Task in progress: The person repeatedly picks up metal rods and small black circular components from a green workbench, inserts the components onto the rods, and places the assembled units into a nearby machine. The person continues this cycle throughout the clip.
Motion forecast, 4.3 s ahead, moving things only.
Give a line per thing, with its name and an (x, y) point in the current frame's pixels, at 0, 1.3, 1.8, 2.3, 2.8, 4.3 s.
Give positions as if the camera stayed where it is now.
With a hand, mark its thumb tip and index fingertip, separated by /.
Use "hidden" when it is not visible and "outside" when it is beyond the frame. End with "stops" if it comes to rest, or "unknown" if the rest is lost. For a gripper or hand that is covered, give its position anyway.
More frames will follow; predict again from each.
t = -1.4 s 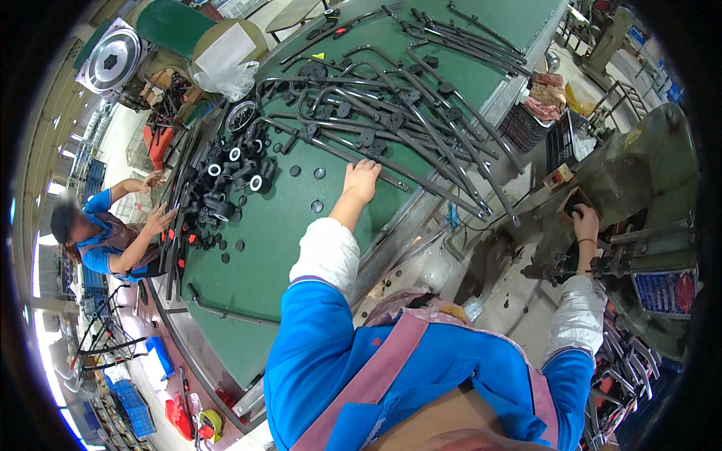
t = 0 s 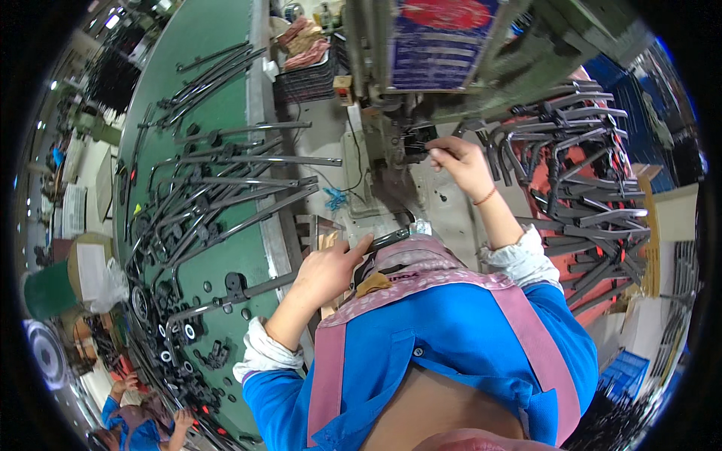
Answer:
long bent metal rod with black bracket: (282, 281) (422, 236) (423, 244) (426, 230) (359, 237) (295, 204)
black plastic hinge joint with white ring: hidden hidden hidden (612, 174) (489, 242) (427, 155)
left hand: (353, 261)/(369, 235) (415, 253)/(418, 229) (421, 262)/(419, 237) (422, 244)/(421, 227) (418, 217)/(419, 197) (363, 182)/(371, 156)
right hand: (433, 152)/(427, 147) (586, 183)/(586, 185) (599, 165)/(608, 155) (617, 172)/(618, 170) (497, 229)/(483, 223) (432, 141)/(428, 130)

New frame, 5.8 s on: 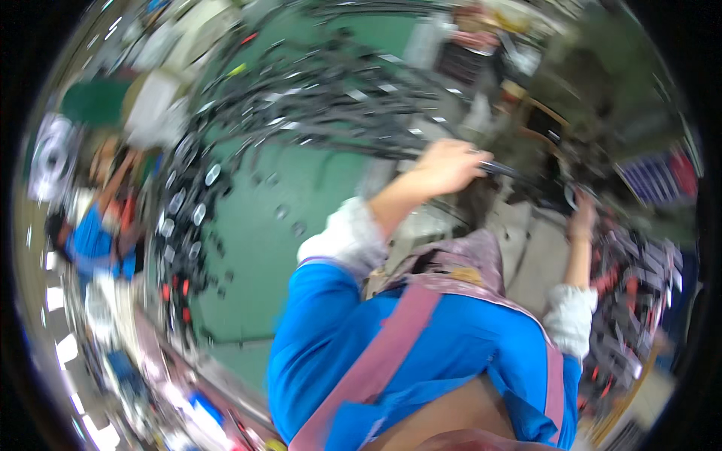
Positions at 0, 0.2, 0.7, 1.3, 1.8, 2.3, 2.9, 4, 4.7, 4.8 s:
long bent metal rod with black bracket: (389, 152) (395, 156) (393, 157) (400, 246) (374, 265) (371, 257) (371, 247) (362, 231) (363, 216) (356, 212)
black plastic hinge joint with white ring: (558, 193) (566, 193) (573, 191) (538, 238) (515, 222) (512, 221) (512, 223) (516, 218) (510, 221) (502, 217)
left hand: (480, 176)/(484, 161) (486, 178)/(490, 163) (484, 182)/(493, 160) (449, 253)/(456, 232) (437, 259)/(433, 242) (432, 254)/(431, 236) (427, 248)/(430, 229) (422, 237)/(427, 216) (294, 335)/(294, 326) (290, 337)/(289, 327)
right hand: (565, 207)/(573, 182) (574, 207)/(583, 182) (588, 199)/(588, 185) (551, 153)/(554, 149) (541, 122)/(547, 122) (540, 121)/(540, 116) (564, 132)/(564, 128) (541, 195)/(545, 186) (514, 212)/(506, 202) (509, 209)/(501, 200)

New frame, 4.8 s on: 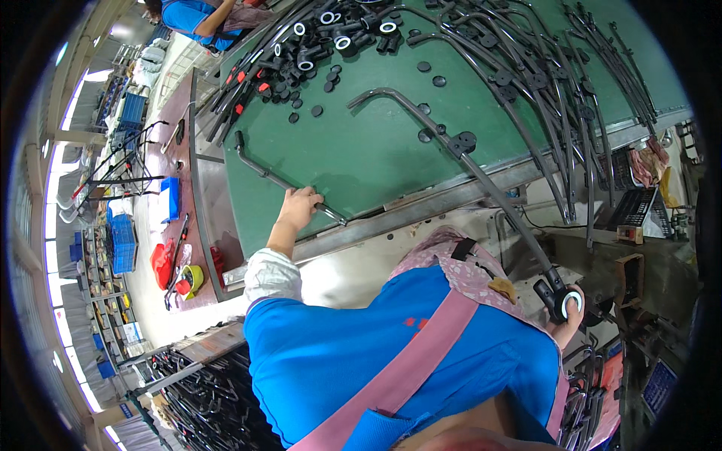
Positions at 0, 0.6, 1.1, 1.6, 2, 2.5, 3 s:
long bent metal rod with black bracket: (479, 175) (507, 153) (525, 156) (527, 165) (524, 182) (563, 207) (604, 187)
black plastic hinge joint with white ring: (562, 298) (565, 289) (564, 287) (566, 288) (570, 297) (585, 338) (600, 315)
short bent metal rod with black end cap: (284, 185) (494, 164) (558, 208) (568, 204) (610, 252) (635, 308) (650, 290)
left hand: (315, 207)/(322, 198) (480, 203)/(493, 191) (515, 223)/(522, 219) (518, 245)/(520, 231) (504, 240)/(525, 228) (542, 259)/(556, 251) (591, 254)/(600, 242)
right hand: (574, 299)/(571, 287) (575, 291)/(576, 276) (573, 292)/(575, 277) (570, 290)/(573, 274) (578, 304)/(579, 284) (595, 341)/(598, 328) (615, 332)/(614, 328)

